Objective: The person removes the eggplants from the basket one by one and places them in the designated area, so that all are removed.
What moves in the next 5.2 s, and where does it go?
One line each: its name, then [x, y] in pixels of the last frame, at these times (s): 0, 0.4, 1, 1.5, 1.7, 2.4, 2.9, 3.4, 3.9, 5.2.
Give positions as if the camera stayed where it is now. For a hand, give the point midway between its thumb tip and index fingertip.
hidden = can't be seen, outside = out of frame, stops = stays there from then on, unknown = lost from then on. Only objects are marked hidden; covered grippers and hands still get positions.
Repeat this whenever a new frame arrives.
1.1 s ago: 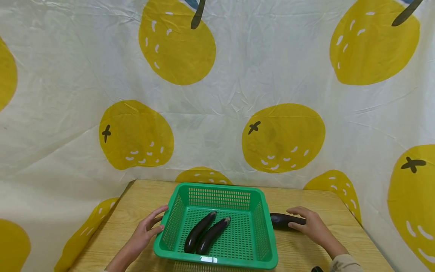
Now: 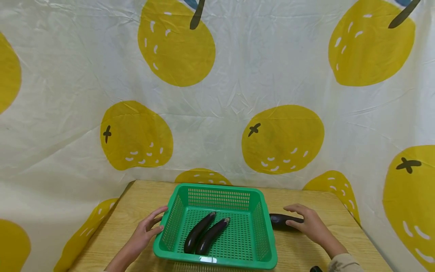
right hand: [289, 217] [289, 215] [287, 213] [286, 212] [285, 212] [281, 210] [278, 210] [275, 209] [274, 208] [264, 205]

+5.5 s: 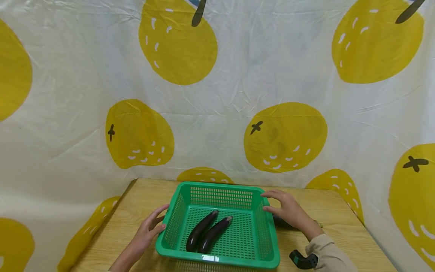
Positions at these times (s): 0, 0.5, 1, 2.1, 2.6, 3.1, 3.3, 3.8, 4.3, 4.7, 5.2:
right hand: [266, 203] [264, 202] [263, 202] [256, 201] [251, 201] [247, 201] [246, 201] [243, 201] [240, 201] [237, 202] [234, 203]

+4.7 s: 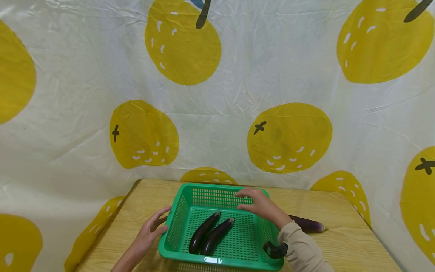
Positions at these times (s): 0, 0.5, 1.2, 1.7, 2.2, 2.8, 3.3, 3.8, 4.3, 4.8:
right hand: [240, 203] [236, 205] [229, 209] [228, 210] [228, 211] [225, 215] [224, 218] [224, 220] [222, 223] [222, 225]

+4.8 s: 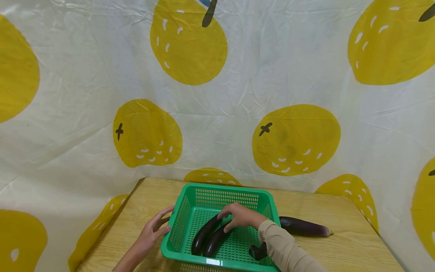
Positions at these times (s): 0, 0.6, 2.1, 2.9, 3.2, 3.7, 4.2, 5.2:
dark purple eggplant: [218, 238] [218, 238] [217, 239] [217, 238] [216, 235] [216, 232] [216, 227] [217, 224]
right hand: [225, 227] [224, 232] [226, 240] [226, 237] [226, 235] [225, 231] [225, 229] [226, 226]

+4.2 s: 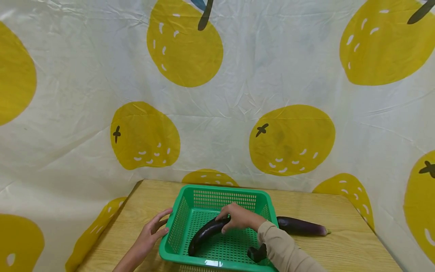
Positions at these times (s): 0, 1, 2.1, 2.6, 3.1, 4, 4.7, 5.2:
dark purple eggplant: [214, 227] [215, 224] [216, 223] [217, 222] [218, 221] [221, 218] [224, 216] [226, 216]
right hand: [223, 229] [224, 226] [225, 225] [225, 224] [226, 224] [230, 221] [234, 219] [234, 219]

